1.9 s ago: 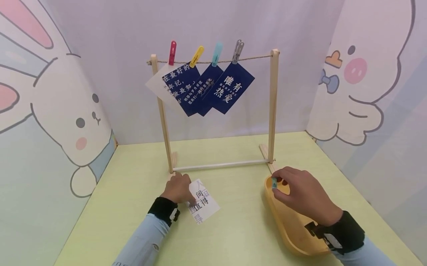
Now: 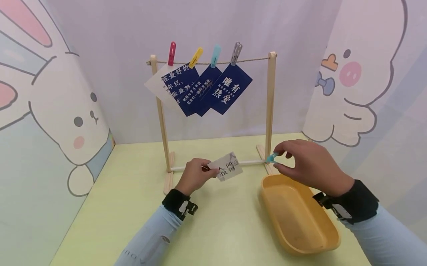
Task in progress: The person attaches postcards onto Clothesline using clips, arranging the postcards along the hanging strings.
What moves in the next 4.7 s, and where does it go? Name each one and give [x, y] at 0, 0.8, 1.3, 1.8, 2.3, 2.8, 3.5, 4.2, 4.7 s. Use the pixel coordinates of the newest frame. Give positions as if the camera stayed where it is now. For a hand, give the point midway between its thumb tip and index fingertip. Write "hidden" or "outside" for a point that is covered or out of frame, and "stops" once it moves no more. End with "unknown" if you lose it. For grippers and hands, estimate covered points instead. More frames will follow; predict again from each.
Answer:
white postcard with black Chinese characters: [225, 167] [233, 150] [238, 139] [241, 128] [242, 118] [241, 108] [241, 96] [244, 93] [246, 90]
light blue clothespin: [272, 157] [273, 140] [275, 128] [277, 117] [276, 108] [278, 94] [274, 77] [268, 63] [266, 57]
left hand: [221, 171] [228, 153] [232, 142] [236, 134] [235, 125] [236, 117] [237, 105] [239, 100] [240, 96]
right hand: [278, 161] [280, 145] [282, 132] [285, 120] [283, 109] [286, 95] [280, 77] [275, 61] [274, 52]

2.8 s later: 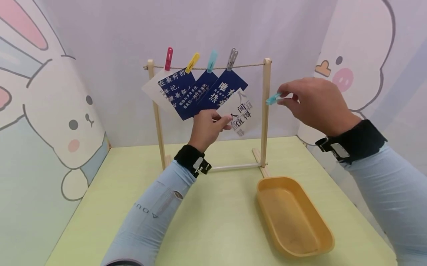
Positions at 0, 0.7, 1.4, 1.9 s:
white postcard with black Chinese characters: [237, 112] [237, 101] [240, 98] [241, 94]
light blue clothespin: [273, 99] [269, 83] [263, 69] [261, 62]
left hand: [232, 121] [233, 110] [235, 104] [236, 101]
right hand: [280, 100] [275, 83] [270, 67] [269, 58]

